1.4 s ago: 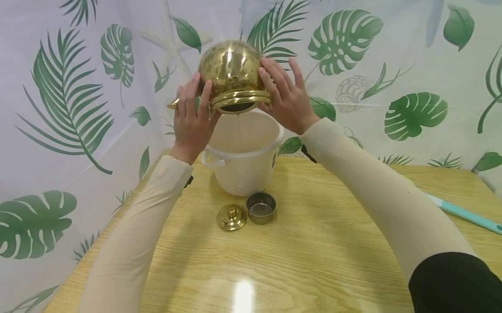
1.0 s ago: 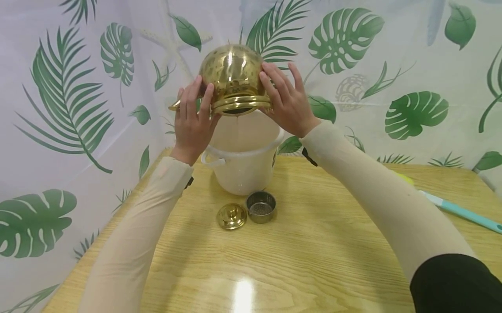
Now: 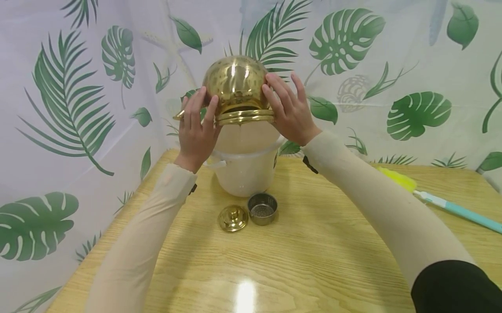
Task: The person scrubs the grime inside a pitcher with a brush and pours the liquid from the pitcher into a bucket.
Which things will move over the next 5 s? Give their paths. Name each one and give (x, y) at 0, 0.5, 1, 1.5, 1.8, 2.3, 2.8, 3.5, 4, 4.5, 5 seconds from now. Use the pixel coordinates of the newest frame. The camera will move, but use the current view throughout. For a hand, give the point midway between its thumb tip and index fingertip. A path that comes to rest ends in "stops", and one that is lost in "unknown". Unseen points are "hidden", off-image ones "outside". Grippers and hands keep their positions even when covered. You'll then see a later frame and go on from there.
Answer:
gold metal teapot: (236, 87) (237, 85) (235, 83) (236, 82) (235, 80) (234, 77) (234, 76) (234, 76) (234, 77) (236, 75) (237, 80)
left hand: (230, 108) (226, 107) (223, 106) (226, 104) (225, 103) (223, 101) (223, 99) (218, 100) (217, 103) stops
right hand: (270, 101) (269, 100) (271, 97) (273, 95) (274, 92) (269, 93) (268, 94) (271, 92) (271, 93) (271, 92) (275, 94)

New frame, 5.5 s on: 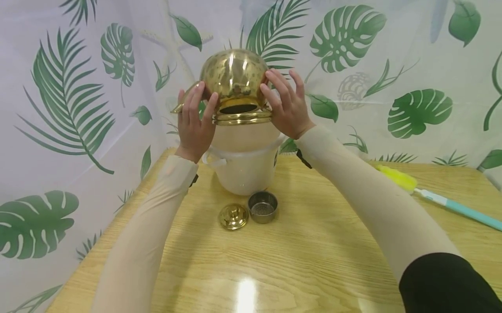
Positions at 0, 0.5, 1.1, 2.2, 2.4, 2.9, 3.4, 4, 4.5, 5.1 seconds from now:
gold metal teapot: (235, 82) (235, 83) (239, 90) (245, 104) (245, 109) (249, 109) (281, 112) (323, 130) (340, 156) (344, 180)
left hand: (220, 104) (225, 102) (236, 107) (239, 111) (239, 114) (244, 111) (272, 114) (311, 129) (331, 153) (336, 175)
right hand: (272, 95) (272, 94) (268, 101) (269, 105) (267, 108) (274, 105) (305, 105) (346, 122) (362, 148) (363, 171)

